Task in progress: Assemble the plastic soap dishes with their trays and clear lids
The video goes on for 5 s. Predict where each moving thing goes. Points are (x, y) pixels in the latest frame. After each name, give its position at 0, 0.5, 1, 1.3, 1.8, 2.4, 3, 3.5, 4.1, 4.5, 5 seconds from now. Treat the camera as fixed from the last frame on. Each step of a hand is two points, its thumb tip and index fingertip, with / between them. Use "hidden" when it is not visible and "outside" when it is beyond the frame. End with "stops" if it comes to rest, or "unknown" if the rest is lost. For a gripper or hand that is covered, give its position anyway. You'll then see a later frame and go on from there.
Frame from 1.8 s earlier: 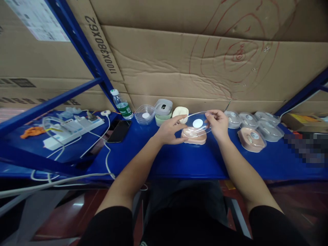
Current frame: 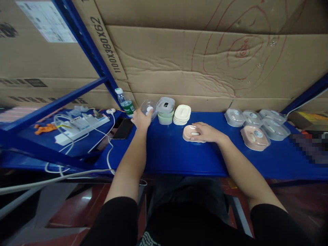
pink soap dish: (193, 134) (193, 134) (192, 133) (192, 131) (193, 128) (191, 118) (187, 104) (167, 102) (168, 103) (167, 101) (166, 102)
cream soap tray: hidden hidden hidden hidden hidden (195, 133) (195, 133) (195, 133) (194, 118) (197, 112) (193, 113)
left hand: (151, 110)/(142, 109) (155, 113)/(138, 105) (145, 107)/(136, 104) (171, 117)/(165, 110) (190, 138)/(192, 122) (184, 122)/(182, 120) (179, 119)/(174, 112) (167, 110)/(158, 99) (170, 113)/(164, 101) (168, 111)/(162, 105) (169, 111)/(159, 101)
right hand: (190, 140)/(190, 125) (190, 139)/(190, 125) (193, 144)/(190, 125) (191, 139)/(189, 122) (193, 137)/(189, 121) (196, 122)/(198, 113) (208, 109)/(206, 110) (201, 131)/(200, 130) (200, 120)/(203, 118) (201, 118)/(204, 117) (199, 118)/(199, 118)

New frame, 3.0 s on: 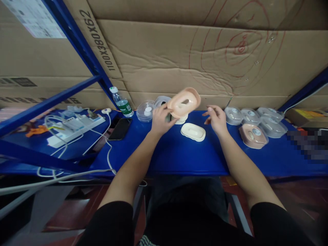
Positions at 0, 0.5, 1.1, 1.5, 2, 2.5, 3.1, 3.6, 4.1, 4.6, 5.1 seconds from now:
pink soap dish: (184, 103) (164, 101) stops
cream soap tray: (193, 132) (194, 132) (192, 118) (196, 110) (191, 112) (179, 110) stops
gray soap dish: (234, 117) (234, 117) (234, 117) (234, 117) (234, 117) (234, 117) (234, 117) (228, 115) (203, 120) (200, 123) (200, 123)
clear plastic lid: (234, 114) (234, 114) (234, 114) (234, 114) (234, 114) (234, 114) (234, 114) (228, 111) (203, 117) (206, 108) (197, 126)
left hand: (177, 118)/(172, 112) (165, 109)/(155, 98) (168, 112)/(161, 100) (166, 110)/(159, 104) (167, 110)/(156, 100) (167, 111)/(155, 99) (168, 112)/(155, 99) (170, 112)/(156, 98) (170, 112)/(157, 98) (173, 113)/(164, 100) (192, 139)/(192, 128)
right hand: (206, 108)/(205, 108) (199, 130)/(199, 128) (198, 119)/(201, 117) (200, 117)/(202, 116) (198, 117)/(197, 116) (185, 120)/(186, 112) (197, 116)/(200, 106) (213, 115)/(220, 106) (201, 124)/(203, 113) (210, 108)/(209, 106) (203, 110)/(203, 114)

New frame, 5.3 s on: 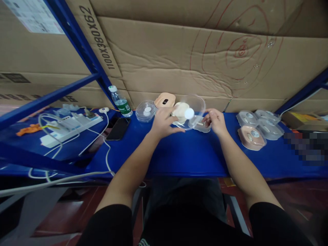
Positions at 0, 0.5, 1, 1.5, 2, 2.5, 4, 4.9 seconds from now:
gray soap dish: (202, 125) (199, 123) (199, 124) (194, 126) (192, 128) (191, 122) (165, 98) (165, 98)
clear plastic lid: (189, 113) (139, 104) (146, 109) stops
cream soap tray: hidden hidden hidden hidden hidden (193, 136) (193, 136) (186, 109)
left hand: (183, 130)/(175, 120) (141, 103)/(133, 102) (141, 105)/(135, 102) (180, 124)/(178, 115) (186, 137)/(188, 121) (181, 127)/(182, 123) (171, 114)/(164, 102) (185, 124)/(186, 118)
right hand: (208, 110)/(202, 114) (201, 116)/(202, 117) (198, 121)/(203, 113) (194, 133)/(194, 118) (193, 136)/(190, 123) (198, 127)/(193, 116) (197, 131)/(196, 131) (192, 115)/(195, 113)

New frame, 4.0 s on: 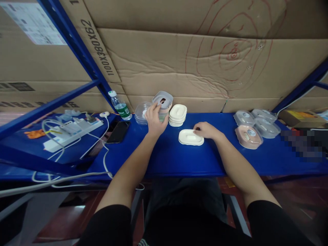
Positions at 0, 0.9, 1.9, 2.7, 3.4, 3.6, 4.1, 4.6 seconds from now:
cream soap tray: (191, 137) (183, 111) (178, 110) stops
pink soap dish: (249, 138) (249, 138) (249, 138) (224, 132) (204, 128) (204, 128) (204, 128) (199, 128)
clear plastic lid: (250, 135) (250, 135) (250, 135) (220, 129) (182, 122) (134, 98) (144, 110) (144, 109)
left hand: (168, 116)/(161, 105) (183, 125)/(183, 119) (183, 129)/(183, 124) (184, 130)/(184, 124) (170, 119)/(171, 117) (128, 110)/(125, 103) (136, 110)/(134, 109) (151, 110)/(147, 106)
right hand: (195, 132)/(194, 132) (189, 116)/(192, 114) (218, 114)/(225, 110) unknown

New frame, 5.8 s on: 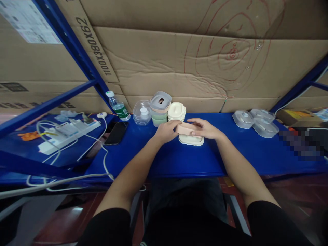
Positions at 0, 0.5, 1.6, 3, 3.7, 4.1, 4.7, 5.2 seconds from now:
pink soap dish: (189, 129) (188, 121) (163, 97) stops
cream soap tray: (191, 139) (191, 139) (191, 139) (188, 112) (177, 107) stops
gray soap dish: (243, 120) (243, 120) (243, 120) (243, 120) (243, 120) (243, 120) (243, 120) (233, 121)
clear plastic lid: (243, 118) (243, 118) (243, 118) (243, 118) (243, 118) (243, 118) (243, 118) (234, 118)
left hand: (178, 130)/(181, 124) (179, 122)/(177, 126) (165, 109)/(154, 97) (173, 118)/(169, 109) (174, 119)/(171, 112) (174, 120)/(171, 112) (174, 120)/(171, 113) (177, 122)/(174, 114)
right hand: (190, 135)/(186, 122) (198, 120)/(195, 116) (191, 124)/(192, 118) (191, 120)/(194, 114) (173, 116)/(177, 107) (174, 116)/(176, 109) (196, 110)/(203, 101) (226, 124)/(233, 116)

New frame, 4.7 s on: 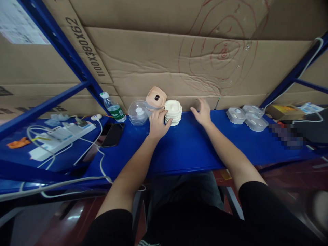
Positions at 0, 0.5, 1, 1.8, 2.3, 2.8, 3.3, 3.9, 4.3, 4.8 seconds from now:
gray soap dish: (236, 117) (227, 117) (191, 130) (189, 134) (188, 134) (187, 133) (187, 129) (186, 131) (186, 129) (182, 122)
clear plastic lid: (236, 114) (227, 115) (192, 127) (158, 116) (138, 110) stops
left hand: (171, 119)/(168, 112) (174, 120)/(171, 112) (179, 125)/(176, 116) unknown
right hand: (192, 108)/(198, 99) (220, 121)/(227, 112) (195, 138)/(189, 127) (191, 121)/(190, 116) (186, 132)/(184, 123) (188, 144)/(182, 127) (188, 138)/(183, 123) (187, 136)/(183, 122) (187, 137)/(183, 122) (190, 127)/(188, 121)

